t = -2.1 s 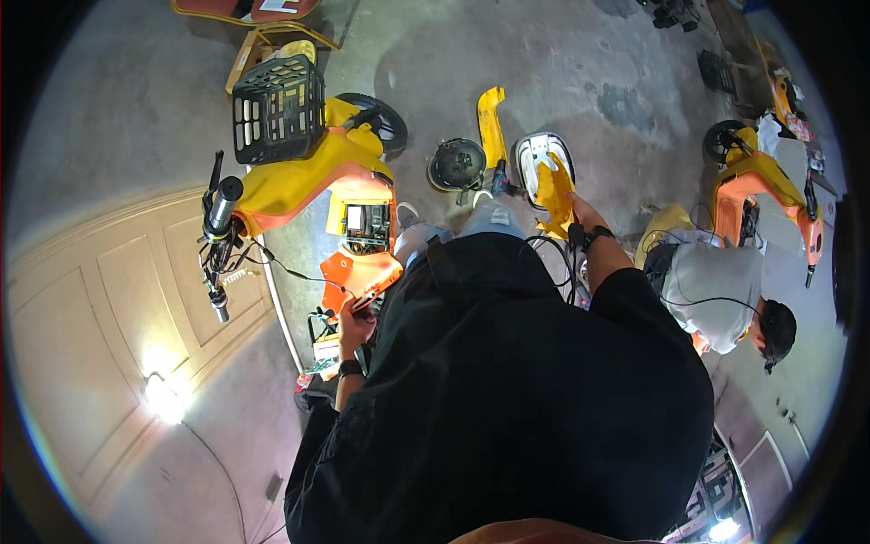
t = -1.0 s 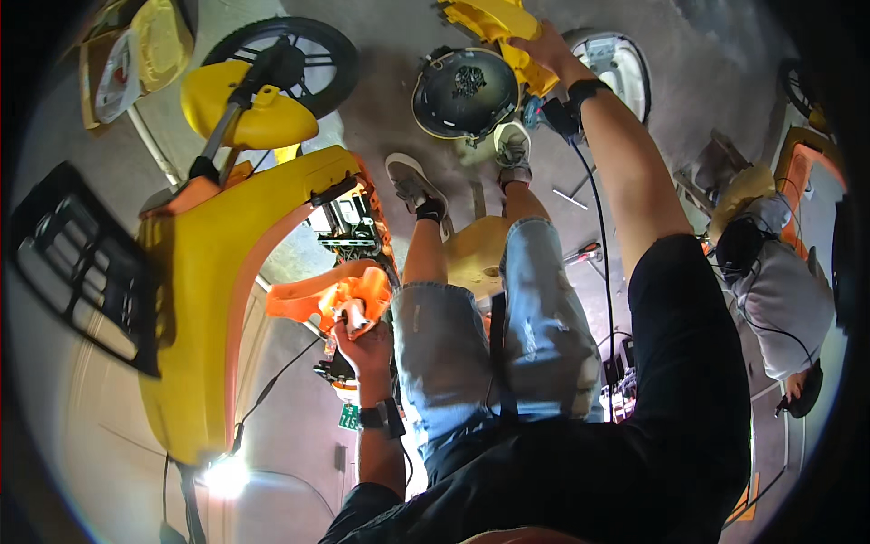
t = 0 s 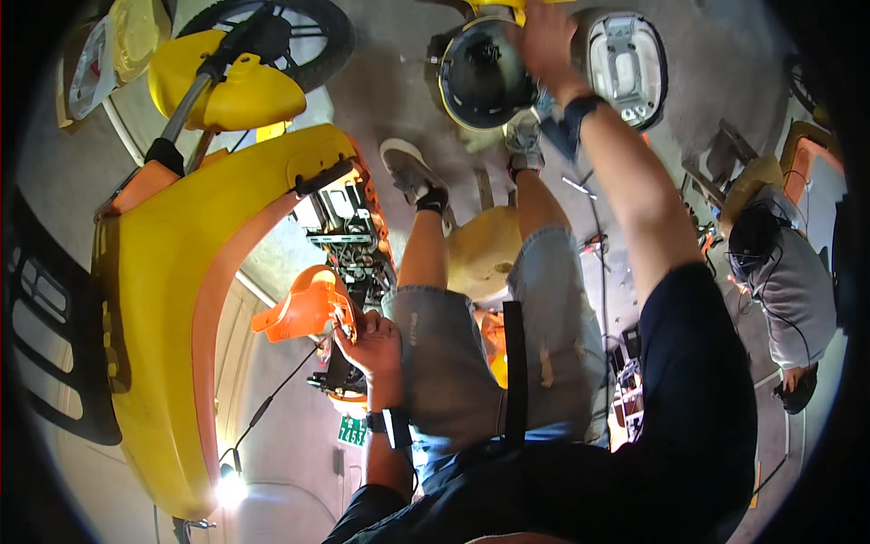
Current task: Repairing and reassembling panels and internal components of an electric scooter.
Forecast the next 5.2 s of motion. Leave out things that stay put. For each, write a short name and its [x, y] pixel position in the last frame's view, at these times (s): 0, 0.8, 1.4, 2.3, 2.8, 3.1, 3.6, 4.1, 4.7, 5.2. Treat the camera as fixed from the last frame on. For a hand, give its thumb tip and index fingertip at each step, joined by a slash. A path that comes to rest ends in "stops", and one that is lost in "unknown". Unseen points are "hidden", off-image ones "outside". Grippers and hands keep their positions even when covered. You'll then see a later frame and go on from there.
orange scooter panel with headlight: [307, 307] [307, 331] [292, 319] [292, 294] [265, 269] [252, 277] [337, 356] [339, 348] [353, 350] [325, 290]
yellow plastic scooter panel: [503, 7] hidden hidden outside stops
stool with tan padded seat: [481, 253] [477, 270] [496, 296] [516, 248] hidden hidden hidden hidden hidden hidden
left hand: [331, 329]/[335, 300] [345, 341]/[337, 309] [332, 332]/[319, 302] [321, 302]/[326, 291] [291, 261]/[301, 241] [294, 275]/[308, 227] [365, 343]/[370, 330] [368, 338]/[378, 323] [393, 393]/[386, 362] [278, 396]/[273, 379]
right hand: [498, 30]/[516, 5] [497, 263]/[477, 243] [515, 293]/[495, 279] [478, 219]/[474, 215] [458, 237]/[450, 209] [452, 297]/[432, 249] [483, 331]/[428, 284] [455, 302]/[398, 292] [428, 242]/[389, 233] [437, 248]/[402, 241]

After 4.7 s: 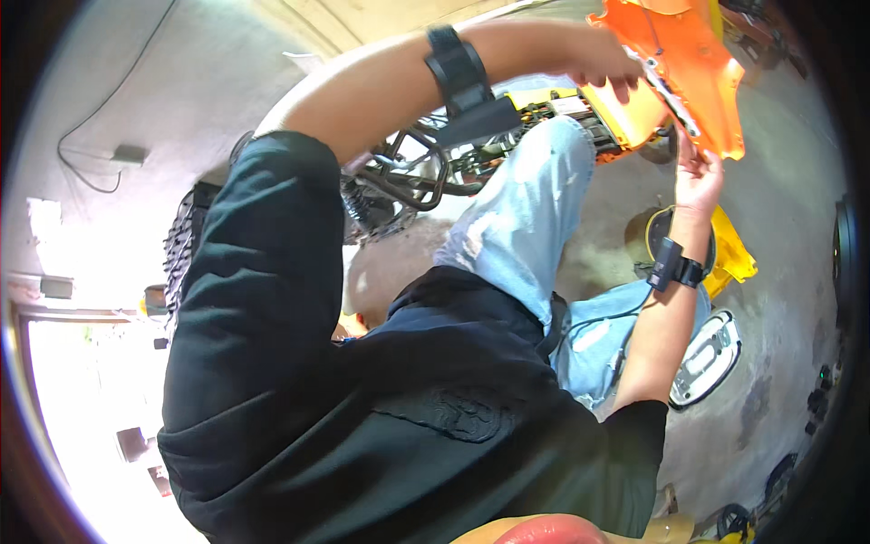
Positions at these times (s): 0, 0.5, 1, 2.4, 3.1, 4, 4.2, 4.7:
orange scooter panel with headlight: [678, 71] [665, 78] [672, 76] [680, 91] [668, 80] [648, 74] [650, 69] [645, 62]
stool with tan padded seat: hidden hidden hidden hidden hidden hidden [502, 381] [526, 341]
left hand: [643, 74]/[634, 88] outside outside [428, 211]/[428, 214] [651, 90]/[654, 98] [637, 74]/[642, 85] [642, 68]/[646, 80] [637, 67]/[634, 72]
right hand: [708, 148]/[702, 128] [698, 157]/[696, 135] [703, 161]/[700, 140] [683, 174]/[684, 157] [683, 164]/[691, 146] [489, 346]/[484, 347] [482, 337]/[470, 350] [544, 339]/[542, 344]

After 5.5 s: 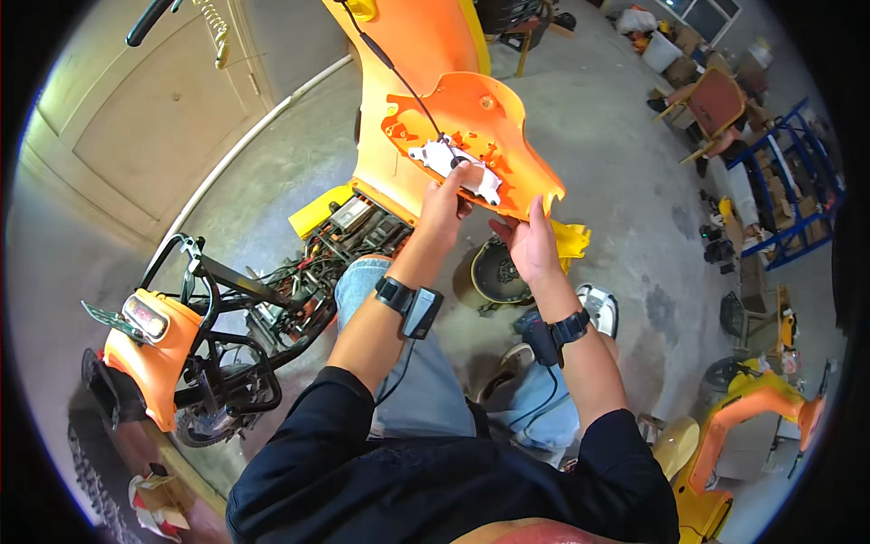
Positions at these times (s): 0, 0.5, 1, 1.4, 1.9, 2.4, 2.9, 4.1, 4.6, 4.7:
orange scooter panel with headlight: [469, 143] [478, 145] [429, 117] [425, 121] [445, 135] [435, 131] [414, 135] [443, 110] [439, 118] [439, 120]
small metal screwdriver bit: hidden hidden [463, 234] hidden hidden hidden hidden [459, 160] [447, 147] [447, 146]
left hand: [465, 165]/[471, 169] [422, 156]/[458, 165] [409, 145]/[431, 147] [402, 150]/[421, 149] [426, 169]/[448, 171] [419, 166]/[437, 158] [402, 169]/[412, 152] [409, 133]/[439, 128] [417, 144]/[440, 132] [419, 146]/[444, 136]
right hand: [536, 196]/[518, 185] [540, 193]/[532, 185] [467, 244]/[465, 229] [457, 235]/[459, 234] [453, 222]/[462, 228] [447, 211]/[451, 214] [425, 194]/[435, 205] [465, 166]/[468, 159] [458, 157]/[462, 147] [456, 157]/[461, 149]

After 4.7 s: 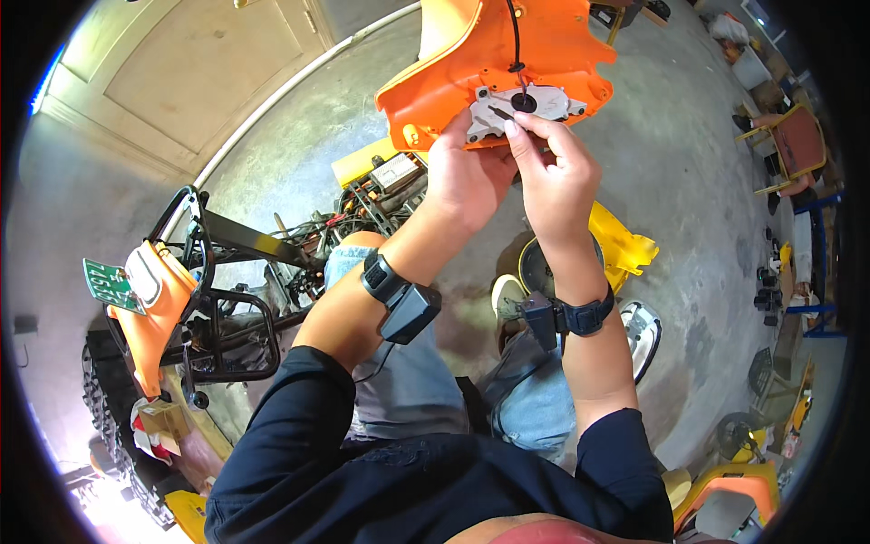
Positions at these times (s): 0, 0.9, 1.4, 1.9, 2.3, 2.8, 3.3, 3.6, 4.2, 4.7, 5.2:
orange scooter panel with headlight: [498, 79] [488, 81] [492, 83] [489, 85] [491, 93] [488, 73] [488, 76] [486, 80] stops
small metal screwdriver bit: [503, 114] [485, 153] [489, 154] [481, 166] [482, 161] [483, 154] [487, 160] [487, 160] [479, 161] stops
left hand: [468, 108]/[503, 100] [463, 113]/[500, 106] [470, 117]/[501, 107] [462, 127]/[503, 130] [467, 131]/[499, 127] [458, 114]/[495, 107] [459, 117]/[500, 110] [470, 121]/[502, 113] [462, 126]/[494, 117] [465, 130]/[497, 123] [463, 126]/[500, 124]
right hand: [513, 131]/[521, 122] [498, 164]/[506, 159] [499, 172]/[506, 166] [500, 167]/[502, 165] [473, 183]/[480, 172] [500, 166]/[503, 153] [496, 173]/[508, 167] [498, 177]/[507, 170] [492, 179]/[503, 177] [496, 182]/[494, 164] [481, 168]/[497, 164]

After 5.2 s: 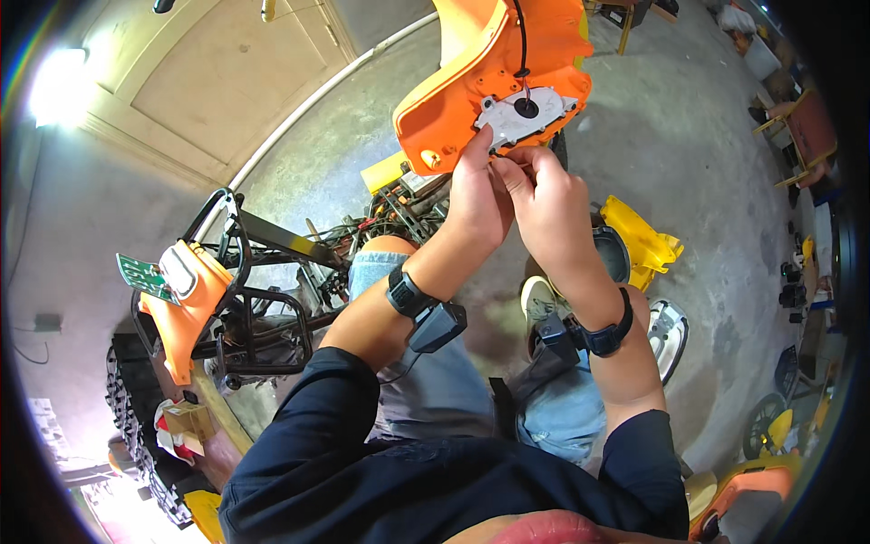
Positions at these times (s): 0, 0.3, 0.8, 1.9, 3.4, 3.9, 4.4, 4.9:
small metal screwdriver bit: [496, 155] [494, 156] hidden hidden [499, 162] [498, 161] [540, 147] [726, 452]
right hand: [500, 162]/[515, 159] [501, 165]/[509, 180] [510, 164]/[524, 168] [513, 175]/[517, 169] [512, 164]/[518, 154] [515, 173]/[515, 157] [548, 153]/[545, 148] [710, 484]/[643, 488]

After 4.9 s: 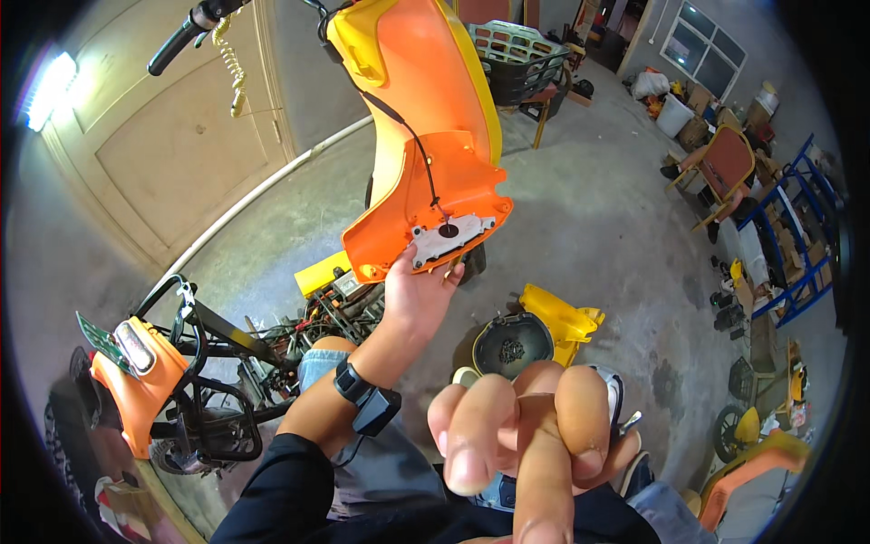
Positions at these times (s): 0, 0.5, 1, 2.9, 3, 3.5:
small metal screwdriver bit: [629, 422] [667, 410] [665, 377] hidden hidden hidden
left hand: [414, 243]/[429, 231] [412, 243]/[425, 233] [416, 239]/[429, 230] [413, 239]/[439, 235] [412, 239]/[438, 236] [409, 241]/[421, 272]
right hand: [630, 447]/[572, 460] [630, 438]/[568, 458] [664, 395]/[627, 408] [431, 264]/[448, 274] [430, 265]/[448, 274] [434, 279]/[442, 276]

